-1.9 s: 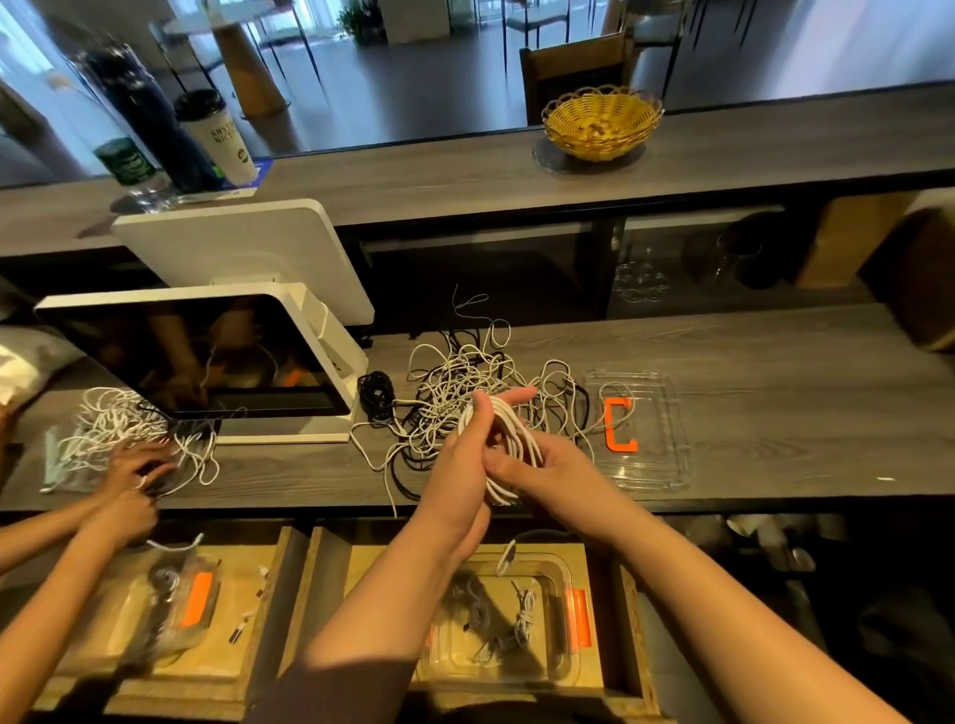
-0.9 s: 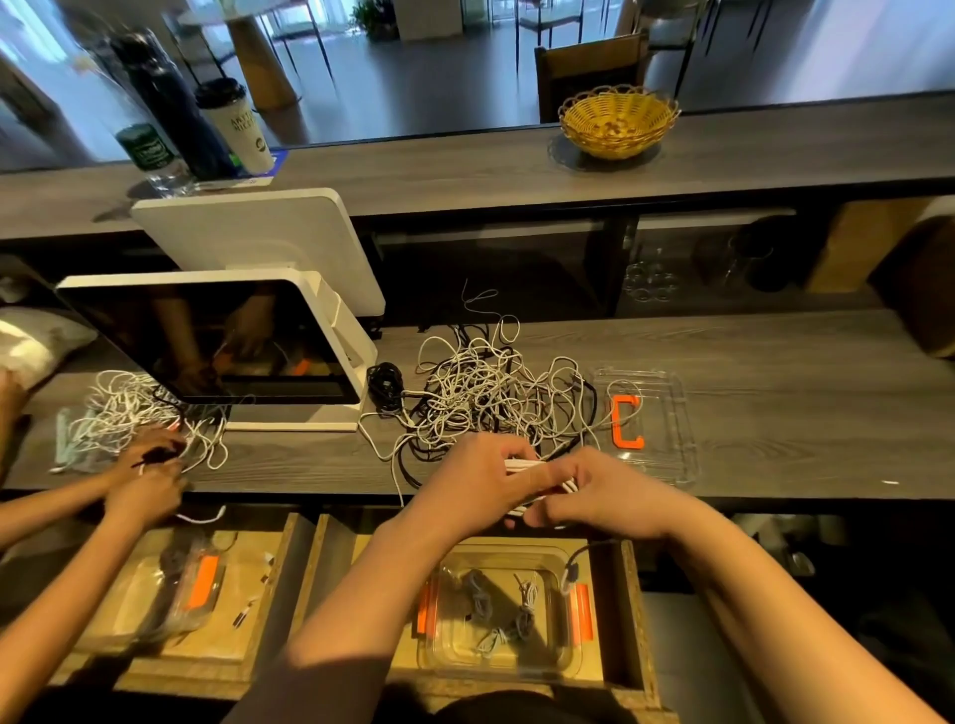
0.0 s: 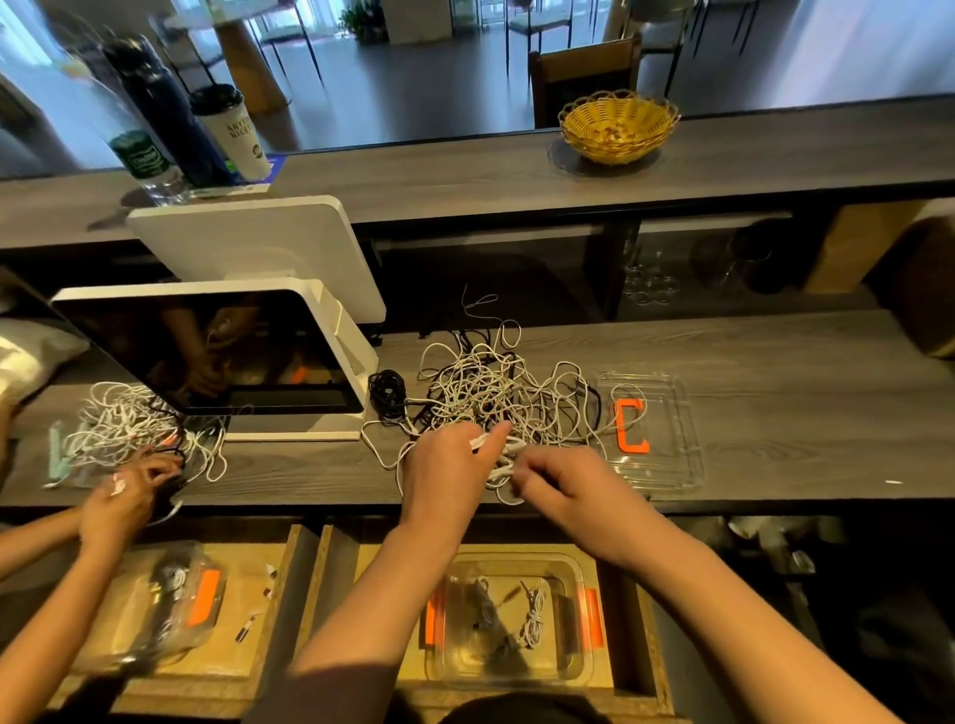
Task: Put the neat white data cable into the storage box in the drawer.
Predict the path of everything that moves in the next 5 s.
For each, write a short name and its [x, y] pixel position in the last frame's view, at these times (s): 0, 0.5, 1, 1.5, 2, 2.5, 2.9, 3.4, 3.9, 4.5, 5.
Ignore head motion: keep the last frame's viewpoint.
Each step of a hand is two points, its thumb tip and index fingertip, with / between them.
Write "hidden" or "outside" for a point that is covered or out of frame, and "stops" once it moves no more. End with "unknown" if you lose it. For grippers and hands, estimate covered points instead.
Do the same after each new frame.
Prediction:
white USB data cable: [501, 455] [572, 484] [532, 432] [515, 451] [541, 454] [483, 414] [496, 456] [535, 439] [498, 397] [512, 405] [519, 422]
left hand: [508, 419]/[471, 470] [567, 459]/[549, 515] [520, 437]/[530, 466] [529, 450]/[523, 451] [518, 447]/[530, 445] [468, 412]/[473, 411] [485, 465]/[503, 457] [512, 448]/[518, 439] [485, 404]/[492, 402] [514, 410]/[520, 407] [510, 407]/[520, 414]
right hand: [510, 475]/[518, 501] [540, 432]/[536, 441] [537, 463]/[539, 486] [536, 459]/[538, 475] [547, 430]/[552, 441] [511, 463]/[491, 445] [516, 451]/[493, 447] [543, 401]/[544, 411] [501, 426]/[497, 415] [525, 384]/[524, 400] [529, 392]/[519, 357]

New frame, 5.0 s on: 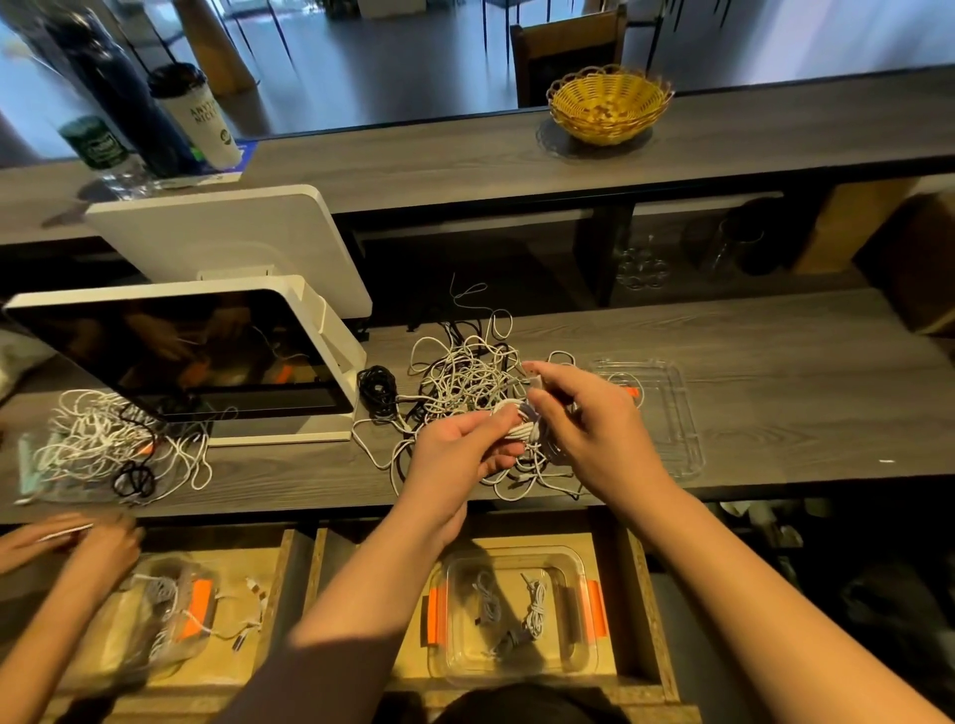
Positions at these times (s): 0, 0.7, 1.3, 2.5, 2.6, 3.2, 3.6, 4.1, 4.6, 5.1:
white USB data cable: [524, 425] [520, 440] [538, 455] [545, 463] [544, 463] [503, 464] [506, 514] [488, 585] [488, 598] [488, 598]
left hand: [514, 410]/[524, 416] [509, 426]/[516, 430] [521, 436]/[525, 424] [528, 458]/[539, 453] [525, 452]/[535, 444] [479, 463]/[475, 452] [484, 525]/[479, 513] [482, 597]/[474, 591] [415, 540]/[421, 534] [395, 448]/[388, 449]
right hand: [533, 393]/[521, 356] [525, 436]/[513, 421] [522, 456]/[532, 445] [535, 491]/[529, 450] [537, 488]/[526, 450] [504, 480]/[509, 468] [501, 536]/[502, 513] [491, 608]/[497, 590] [455, 520]/[461, 519] [404, 444]/[406, 447]

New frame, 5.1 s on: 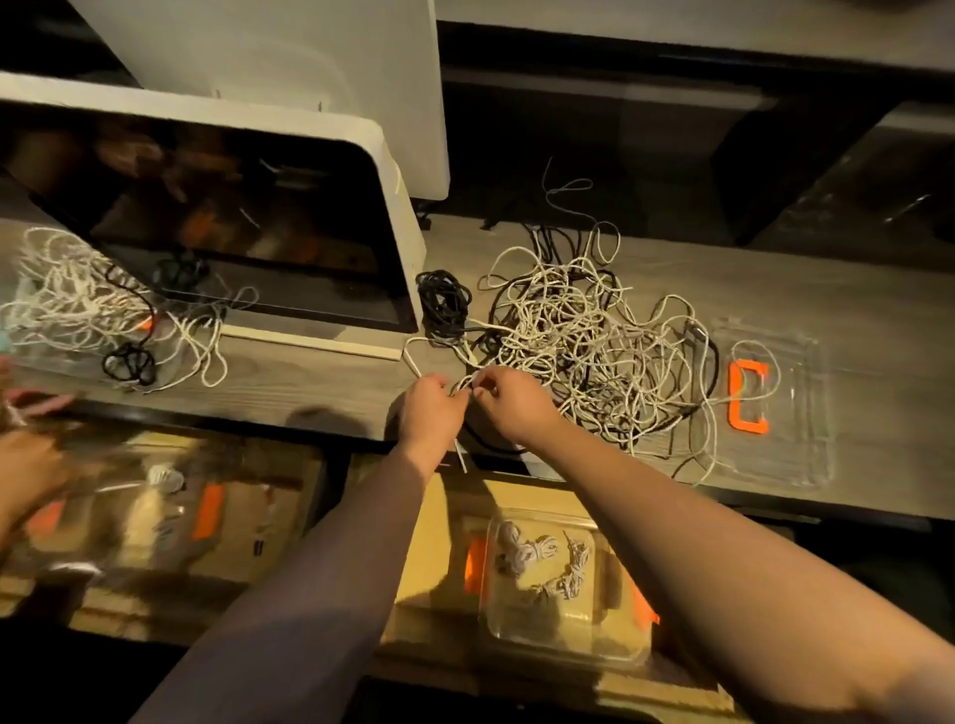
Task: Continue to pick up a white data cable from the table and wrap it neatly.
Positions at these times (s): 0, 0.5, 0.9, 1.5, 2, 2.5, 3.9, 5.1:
white USB data cable: [458, 388] [465, 349] [556, 314] [731, 258] [726, 368] [746, 435] [798, 491] [817, 513]
left hand: [461, 387]/[449, 383] [454, 347]/[462, 361] [498, 329]/[513, 347] [568, 349]/[592, 368] [684, 358]/[696, 422] [680, 386]/[698, 452] [806, 443]/[870, 445] [841, 472]/[752, 499]
right hand: [478, 388]/[476, 389] [481, 346]/[473, 343] [590, 277]/[588, 293] [893, 191]/[888, 231] [783, 364]/[725, 367] [816, 435]/[772, 469] [794, 499]/[779, 554] [850, 525]/[909, 516]

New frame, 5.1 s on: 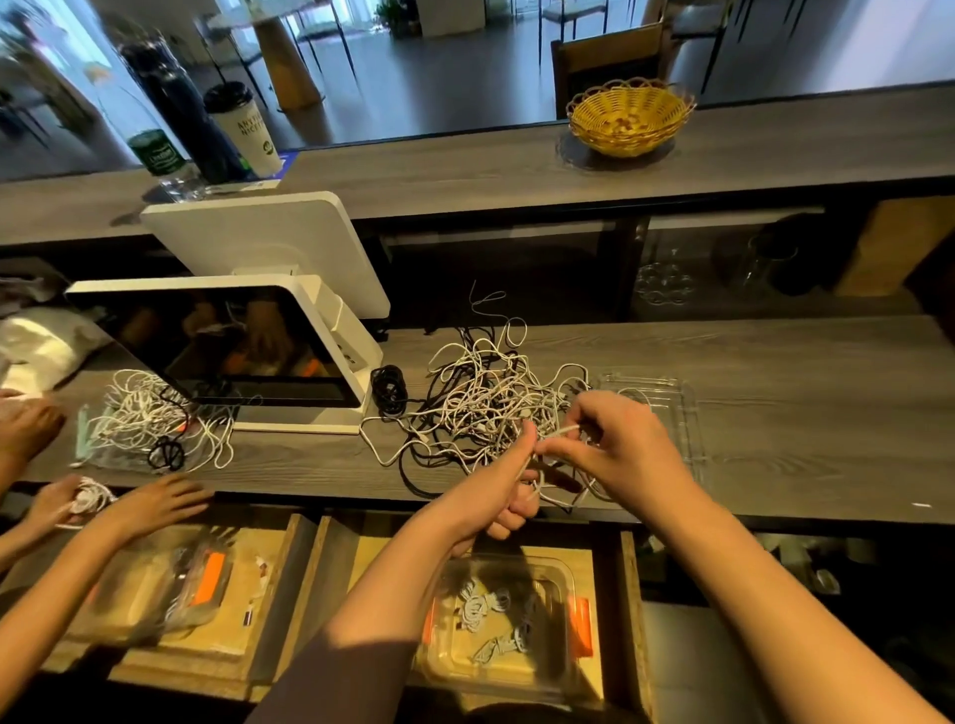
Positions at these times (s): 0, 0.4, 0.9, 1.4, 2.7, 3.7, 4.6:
white USB data cable: [542, 455] [537, 467] [488, 475] [476, 475] [509, 455] [493, 453] [453, 428]
left hand: [537, 421]/[551, 474] [557, 501]/[584, 541] [474, 435]/[521, 450] [461, 419]/[499, 440] [517, 405]/[556, 452] [498, 421]/[526, 428] [401, 379]/[437, 362]
right hand: [534, 448]/[569, 439] [578, 401]/[589, 415] [547, 445]/[554, 468] [535, 461]/[536, 482] [499, 476]/[504, 498] [530, 425]/[546, 446] [468, 479]/[481, 495]

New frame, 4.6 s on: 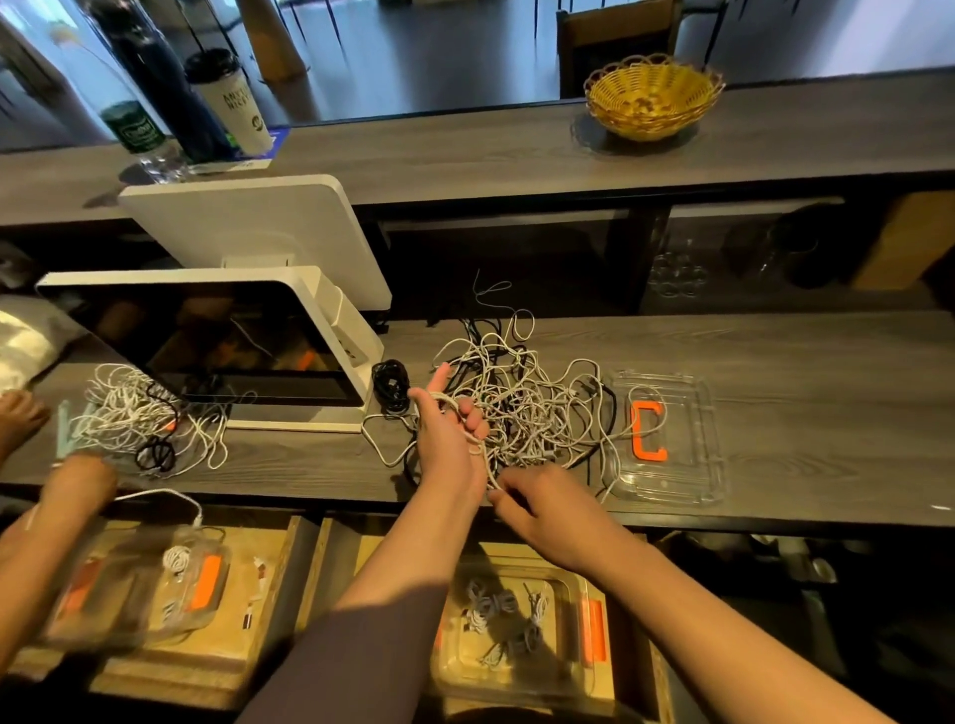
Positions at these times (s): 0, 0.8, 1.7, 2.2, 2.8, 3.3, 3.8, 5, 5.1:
white USB data cable: [472, 437] [475, 441] [457, 447] [480, 446] [502, 458] [519, 476] [507, 473] [555, 494] [551, 488]
left hand: [414, 384]/[451, 364] [476, 372]/[523, 427] [453, 394]/[492, 386] [450, 394]/[494, 407] [478, 405]/[517, 435] [496, 424]/[504, 465] [476, 417]/[480, 474] [539, 443]/[529, 518] [526, 443]/[535, 512]
right hand: [490, 493]/[504, 510] [477, 427]/[496, 417] [509, 400]/[510, 426] [499, 438]/[479, 451] [493, 477]/[500, 497] [506, 511]/[515, 523] [549, 453]/[546, 479] [552, 456]/[543, 457] [547, 463]/[537, 465]

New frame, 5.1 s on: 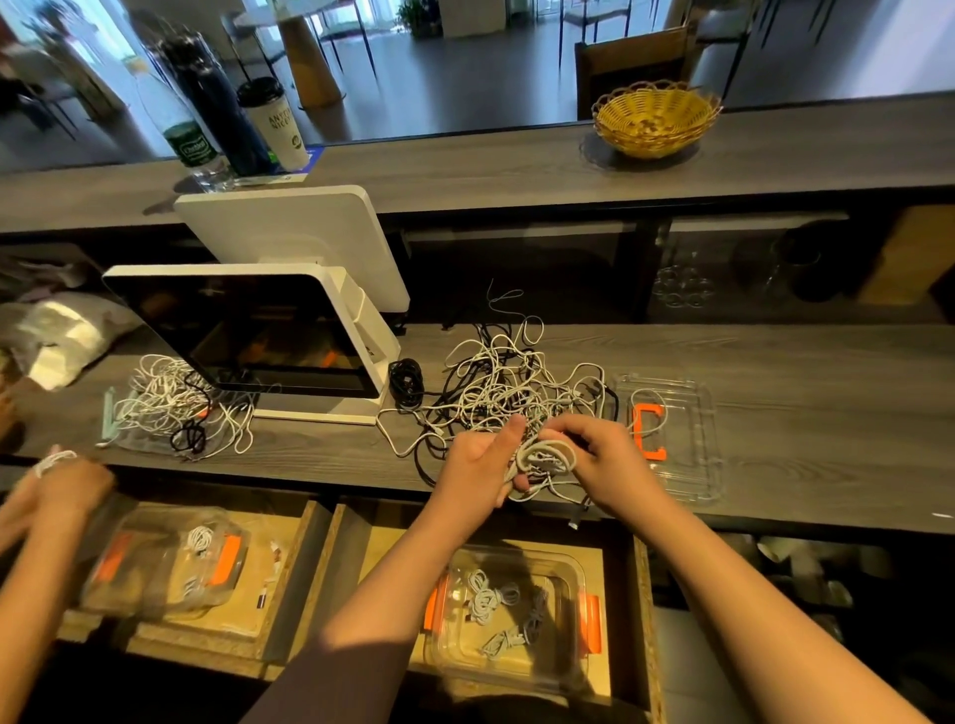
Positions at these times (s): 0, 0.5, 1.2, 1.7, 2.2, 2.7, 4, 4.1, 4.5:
white USB data cable: [542, 460] [489, 436] [503, 462] [533, 468] [495, 446] [503, 467] [575, 480] [574, 486] [553, 457]
left hand: [519, 415]/[525, 478] [463, 415]/[475, 457] [508, 428]/[489, 472] [504, 422]/[507, 465] [470, 402]/[466, 451] [496, 406]/[478, 463] [563, 486]/[565, 468] [557, 488]/[566, 473] [544, 435]/[551, 449]
right hand: [540, 440]/[531, 441] [491, 487]/[499, 510] [509, 451]/[497, 449] [529, 444]/[526, 449] [491, 497]/[484, 499] [491, 503]/[481, 446] [549, 421]/[548, 458] [548, 437]/[545, 472] [554, 409]/[558, 443]

